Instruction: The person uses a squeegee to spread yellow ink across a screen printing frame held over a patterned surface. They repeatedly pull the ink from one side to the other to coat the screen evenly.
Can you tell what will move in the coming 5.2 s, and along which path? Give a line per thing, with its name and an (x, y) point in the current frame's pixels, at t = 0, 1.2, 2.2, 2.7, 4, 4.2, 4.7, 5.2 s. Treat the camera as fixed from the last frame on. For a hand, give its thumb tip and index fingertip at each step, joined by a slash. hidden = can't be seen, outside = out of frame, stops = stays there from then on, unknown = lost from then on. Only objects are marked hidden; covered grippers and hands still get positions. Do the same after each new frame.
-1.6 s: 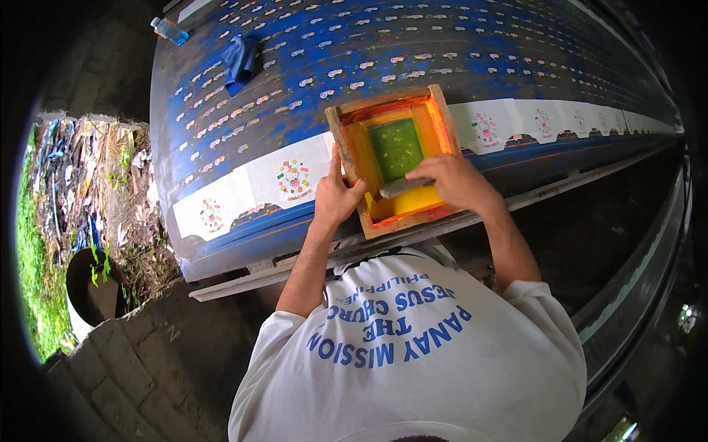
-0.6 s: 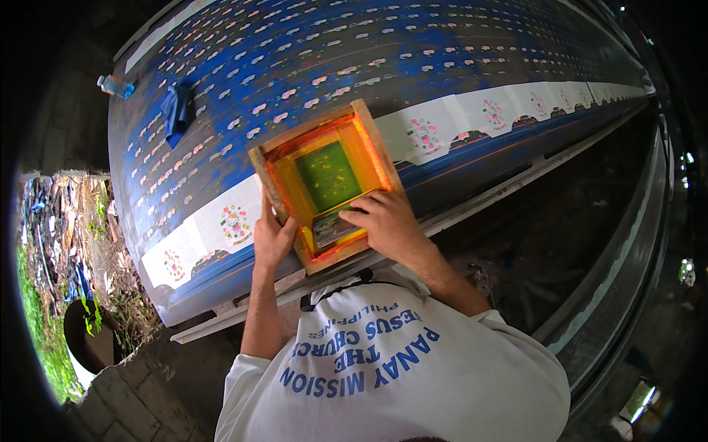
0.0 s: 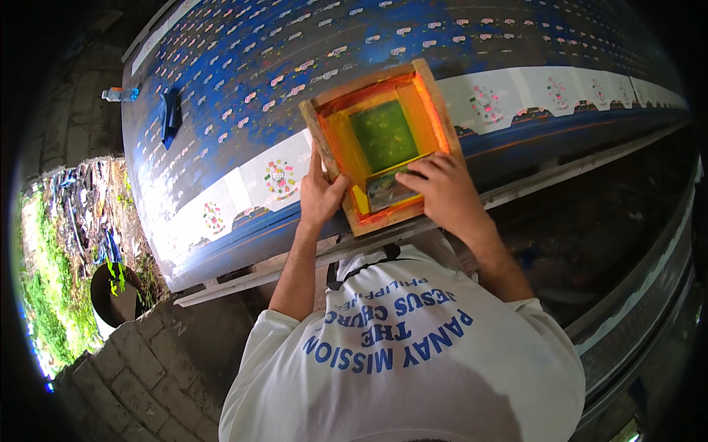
wooden screen printing frame: (384, 147) (386, 147) (391, 148) (386, 145) (472, 119) (471, 118) (477, 120) (481, 121)
ink-stained squeegee: (394, 188) (370, 129) (401, 177) (395, 180) (491, 140) (466, 89) (495, 152) (475, 91)
left hand: (343, 177)/(309, 139) (346, 174)/(315, 138) (353, 174)/(319, 137) (347, 173)/(312, 136) (439, 140)/(407, 102) (439, 140)/(408, 101) (444, 142)/(408, 107) (448, 140)/(411, 103)
right hand: (420, 191)/(400, 176) (404, 123)/(376, 119) (432, 180)/(406, 167) (427, 184)/(405, 168) (513, 138)/(496, 125) (493, 93)/(473, 80) (520, 148)/(499, 141) (502, 94)/(479, 87)

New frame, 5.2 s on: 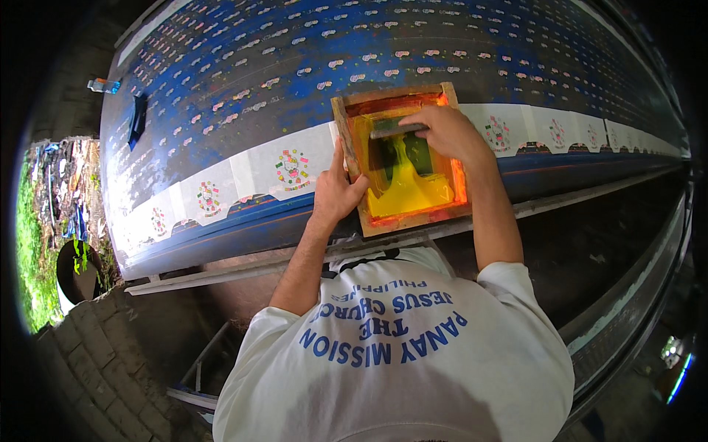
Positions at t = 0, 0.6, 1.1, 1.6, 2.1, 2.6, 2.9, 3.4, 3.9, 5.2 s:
wooden screen printing frame: (403, 159) (403, 157) (476, 142) (490, 144) (483, 144) (491, 147) (492, 146) (491, 147) (503, 141) (540, 144)
ink-stained squeegee: (398, 129) (410, 194) (484, 176) (498, 177) (492, 132) (498, 170) (495, 131) (502, 171) (512, 174) (555, 153)
left hand: (363, 177)/(334, 137) (360, 177)/(330, 139) (435, 161)/(405, 116) (451, 159)/(425, 120) (455, 159)/(427, 119) (461, 159)/(432, 119) (461, 157)/(433, 118) (462, 160)/(431, 121) (468, 154)/(442, 110) (525, 154)/(503, 119)
right hand: (427, 133)/(404, 125) (434, 204)/(418, 186) (504, 185)/(492, 167) (516, 188)/(506, 170) (511, 136)/(497, 123) (520, 173)/(505, 159) (516, 134)/(499, 125) (524, 174)/(508, 161) (530, 183)/(519, 166) (569, 162)/(559, 150)

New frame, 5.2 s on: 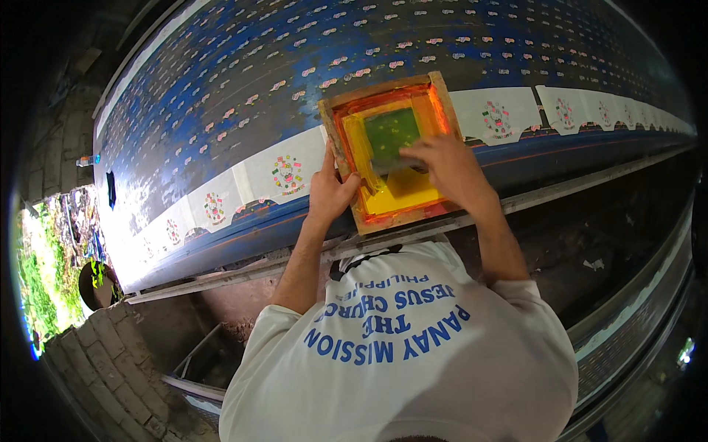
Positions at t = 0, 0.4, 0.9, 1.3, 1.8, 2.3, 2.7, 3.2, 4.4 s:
wooden screen printing frame: (393, 152) (394, 149) (394, 148) (393, 148) (394, 146) (397, 141) (394, 144) (408, 141) (480, 127)
ink-stained squeegee: (398, 165) (395, 151) (390, 117) (402, 168) (403, 180) (405, 177) (404, 177) (420, 179) (504, 147)
left hand: (355, 175)/(326, 140) (358, 169)/(327, 135) (360, 167)/(329, 133) (361, 168)/(330, 139) (359, 157)/(327, 128) (360, 154)/(329, 125) (356, 156)/(326, 127) (361, 158)/(331, 121) (447, 137)/(417, 104)
right hand: (431, 171)/(406, 159) (424, 147)/(400, 139) (416, 121)/(397, 113) (432, 167)/(409, 157) (436, 181)/(412, 171) (436, 177)/(412, 167) (433, 178)/(410, 168) (439, 194)/(423, 169) (518, 157)/(504, 139)

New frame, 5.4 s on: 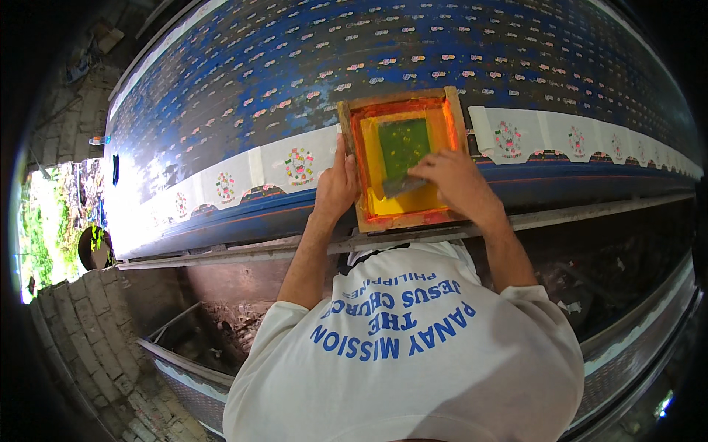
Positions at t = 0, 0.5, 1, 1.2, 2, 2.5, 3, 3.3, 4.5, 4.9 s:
wooden screen printing frame: (405, 159) (403, 158) (409, 160) (409, 160) (408, 160) (398, 148) (496, 150) (495, 152) (503, 151) (504, 152)
ink-stained squeegee: (407, 183) (400, 153) (409, 197) (413, 215) (418, 210) (418, 210) (418, 210) (511, 204) (499, 127) (508, 172)
left hand: (353, 159)/(338, 135) (353, 156)/(338, 133) (361, 159)/(345, 135) (364, 160)/(344, 136) (373, 164)/(343, 135) (354, 166)/(325, 128) (457, 159)/(433, 118) (459, 159)/(436, 120) (467, 159)/(442, 118) (469, 162)/(442, 123)
right hand: (438, 180)/(414, 171) (427, 155)/(408, 144) (441, 205)/(421, 189) (435, 226)/(422, 200) (489, 155)/(490, 147) (489, 139)/(484, 133) (551, 157)/(547, 152) (526, 226)/(521, 205) (525, 135)/(509, 122) (534, 176)/(517, 162)

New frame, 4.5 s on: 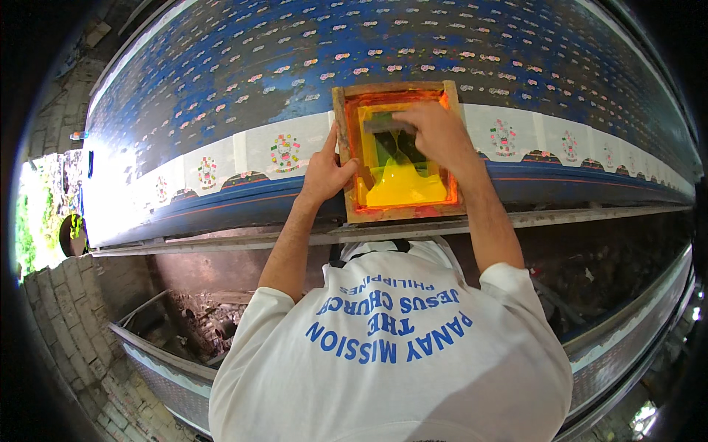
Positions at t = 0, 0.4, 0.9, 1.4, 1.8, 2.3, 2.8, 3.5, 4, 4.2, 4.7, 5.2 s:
wooden screen printing frame: (399, 151) (401, 152) (402, 149) (404, 150) (399, 152) (455, 146) (491, 148) (487, 149) (492, 151) (491, 150) (491, 150) (496, 148)
ink-stained squeegee: (392, 125) (397, 174) (394, 115) (398, 180) (399, 183) (455, 187) (486, 184) (492, 130) (497, 180) (500, 159) (500, 163) (493, 183)
left hand: (353, 161)/(331, 121) (356, 165)/(334, 126) (359, 163)/(336, 123) (364, 162)/(339, 130) (359, 165)/(334, 128) (409, 161)/(381, 115) (450, 158)/(429, 119) (455, 159)/(432, 118) (461, 147)/(434, 121) (461, 147)/(435, 120) (462, 147)/(434, 121) (458, 157)/(433, 118)
right hand: (419, 131)/(400, 119) (429, 177)/(407, 163) (419, 119)/(402, 108) (436, 192)/(412, 171) (423, 195)/(407, 177) (480, 200)/(468, 178) (510, 201)/(504, 176) (517, 136)/(501, 122) (520, 183)/(503, 171) (522, 161)/(505, 149) (522, 168)/(505, 154) (520, 195)/(508, 175)

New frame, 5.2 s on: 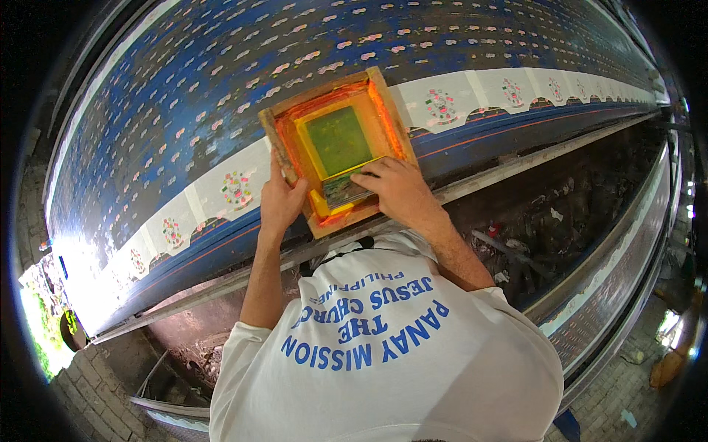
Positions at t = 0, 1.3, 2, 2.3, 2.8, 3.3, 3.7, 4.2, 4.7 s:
wooden screen printing frame: (340, 151) (433, 120) (434, 122) (436, 120) (437, 122) (466, 109) (505, 102) (504, 102) (497, 102)
ink-stained squeegee: (350, 189) (448, 153) (453, 148) (435, 85) (456, 150) (484, 139) (522, 130) (522, 130) (495, 81)
left hand: (304, 178)/(271, 149) (396, 144)/(366, 112) (403, 142)/(368, 109) (406, 139)/(369, 105) (407, 140)/(371, 108) (434, 133)/(399, 93) (477, 120)/(448, 85) (474, 120)/(447, 87) (481, 113)/(454, 83)
right hand: (381, 192)/(358, 178) (472, 155)/(454, 142) (478, 146)/(458, 138) (458, 91)/(439, 82) (483, 153)/(463, 141) (506, 145)/(490, 132) (536, 142)/(527, 125) (535, 137)/(525, 124) (513, 87)/(497, 78)

